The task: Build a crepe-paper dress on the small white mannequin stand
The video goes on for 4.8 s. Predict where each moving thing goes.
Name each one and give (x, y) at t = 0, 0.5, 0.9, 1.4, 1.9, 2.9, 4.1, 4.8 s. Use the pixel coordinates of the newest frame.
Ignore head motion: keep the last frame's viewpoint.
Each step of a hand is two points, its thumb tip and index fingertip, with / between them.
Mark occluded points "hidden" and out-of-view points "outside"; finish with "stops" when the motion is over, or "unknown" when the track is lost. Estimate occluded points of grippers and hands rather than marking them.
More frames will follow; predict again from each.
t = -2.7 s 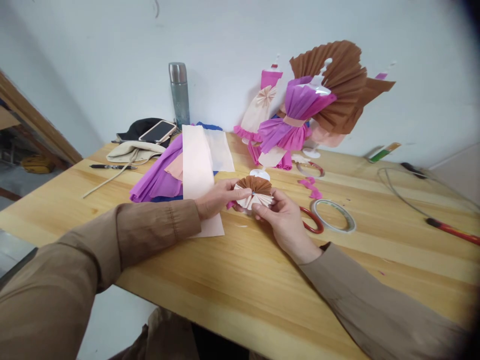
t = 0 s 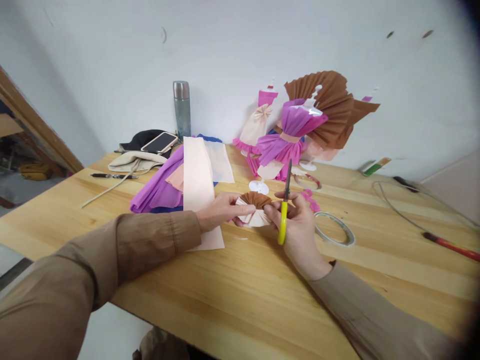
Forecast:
brown and cream pleated paper rosette: (255, 209) (245, 206) (240, 198) stops
scissors with yellow and red handles: hidden (294, 206) (292, 215) (286, 213) (277, 225) stops
left hand: (259, 210)/(256, 214) (255, 202)/(254, 206) (247, 191)/(245, 197) (249, 196)/(250, 197) (256, 203)/(254, 197) (258, 208)/(254, 197) (256, 208)/(252, 195) (256, 205)/(252, 199)

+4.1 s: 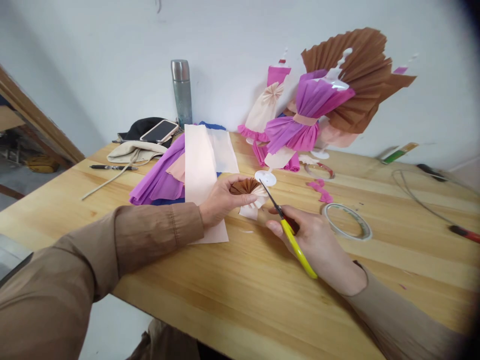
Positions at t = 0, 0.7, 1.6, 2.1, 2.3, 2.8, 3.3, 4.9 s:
brown and cream pleated paper rosette: (248, 192) (248, 190) (251, 196) (255, 202) (256, 203) (260, 217) (265, 212) (259, 203)
scissors with yellow and red handles: (285, 221) (286, 221) (288, 221) (304, 216) (304, 216) (302, 219) (311, 214) (293, 222)
left hand: (263, 199)/(258, 185) (263, 197)/(258, 189) (264, 198)/(262, 196) (268, 206)/(268, 199) (268, 209)/(268, 199) (270, 228)/(276, 196) (274, 214)/(271, 214) (268, 204)/(269, 203)
right hand: (265, 219)/(273, 228) (267, 218)/(283, 230) (267, 222)/(277, 217) (281, 212)/(280, 206) (281, 213)/(280, 205) (269, 218)/(275, 205) (277, 211)/(282, 199) (267, 223)/(271, 205)

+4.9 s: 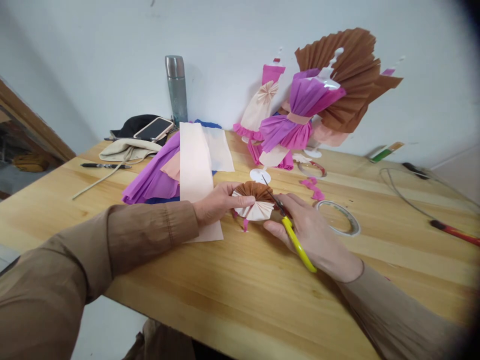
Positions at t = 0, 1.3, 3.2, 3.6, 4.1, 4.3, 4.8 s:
brown and cream pleated paper rosette: (253, 201) (253, 200) (251, 200) (251, 201) (251, 202) (249, 198) (248, 192)
scissors with yellow and red handles: (286, 219) (288, 220) (289, 221) (291, 220) (300, 220) (310, 213) (299, 231)
left hand: (261, 202)/(263, 201) (260, 200)/(262, 197) (257, 203)/(256, 202) (259, 203)/(258, 204) (256, 205)/(257, 204) (255, 199)/(257, 200) (252, 194)/(253, 192)
right hand: (261, 220)/(265, 203) (262, 222)/(267, 204) (263, 220)/(286, 228) (265, 220)/(287, 228) (273, 217)/(303, 227) (285, 212)/(308, 228) (282, 235)/(288, 233)

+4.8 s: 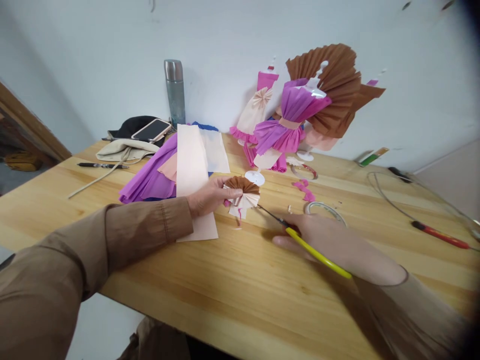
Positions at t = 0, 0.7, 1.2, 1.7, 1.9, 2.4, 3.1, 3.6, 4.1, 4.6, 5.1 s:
brown and cream pleated paper rosette: (242, 192) (243, 194) (251, 212) (250, 209) (250, 209) (253, 206) (248, 196) (245, 190) stops
scissors with yellow and red handles: (290, 230) (286, 241) (283, 239) (283, 239) (283, 239) (283, 239) (283, 239) (284, 232) stops
left hand: (246, 194)/(248, 193) (249, 194)/(250, 196) (259, 217)/(250, 217) (258, 214)/(247, 215) (259, 214)/(247, 215) (256, 207)/(252, 207) (256, 205)/(248, 206) (252, 200)/(243, 201) stops
right hand: (275, 233)/(280, 232) (294, 245)/(285, 233) (261, 193)/(265, 204) (262, 196)/(269, 205) (261, 196)/(266, 206) (260, 195)/(266, 204) (267, 210)/(272, 216) (296, 249)/(276, 222) (285, 218)/(282, 219) (294, 200)/(296, 206) (301, 207)/(304, 214)

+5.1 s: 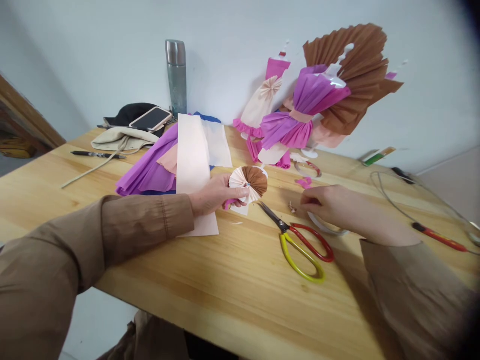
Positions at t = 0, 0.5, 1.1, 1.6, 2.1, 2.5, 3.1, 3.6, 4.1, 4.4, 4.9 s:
brown and cream pleated paper rosette: (248, 185) (249, 187) (251, 190) (257, 206) (258, 209) (258, 208) (259, 211) (258, 212) (258, 214) (258, 215) (259, 220)
scissors with yellow and red handles: (287, 231) (286, 236) (308, 220) (299, 232) (301, 232) (303, 234) (301, 235) (308, 236) (315, 238) (312, 239) (303, 240)
left hand: (255, 193)/(245, 196) (256, 196)/(246, 199) (259, 201)/(249, 201) (264, 223)/(260, 214) (259, 223)/(254, 218) (262, 224)/(259, 217) (262, 229)/(253, 222) (257, 224)/(251, 221) (257, 226)/(253, 223) (257, 229)/(256, 223) (256, 232)/(251, 227)
right hand: (304, 205)/(306, 212) (299, 241)/(279, 222) (299, 246)/(290, 210) (282, 237)/(283, 226) (283, 237)/(279, 221) (285, 239)/(287, 227) (282, 242)/(288, 233) (294, 239)/(285, 218) (299, 239)/(294, 225) (294, 243)/(282, 212) (285, 245)/(274, 212)

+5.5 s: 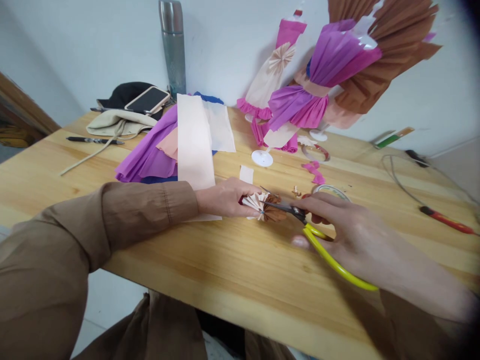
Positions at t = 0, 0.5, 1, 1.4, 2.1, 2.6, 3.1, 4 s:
scissors with yellow and red handles: (307, 225) (312, 226) (319, 227) (322, 226) (315, 225) (309, 225) (311, 226) (317, 225)
left hand: (260, 218)/(256, 212) (260, 218)/(255, 214) (259, 221)/(251, 215) (259, 220)/(254, 213) (257, 223)/(253, 218) (256, 224)/(250, 216) stops
right hand: (289, 231)/(277, 197) (294, 232)/(281, 195) (304, 232)/(295, 211) (303, 231)/(299, 217) (298, 235)/(281, 203) (291, 232)/(276, 201) (293, 233)/(286, 214) (299, 231)/(297, 221)

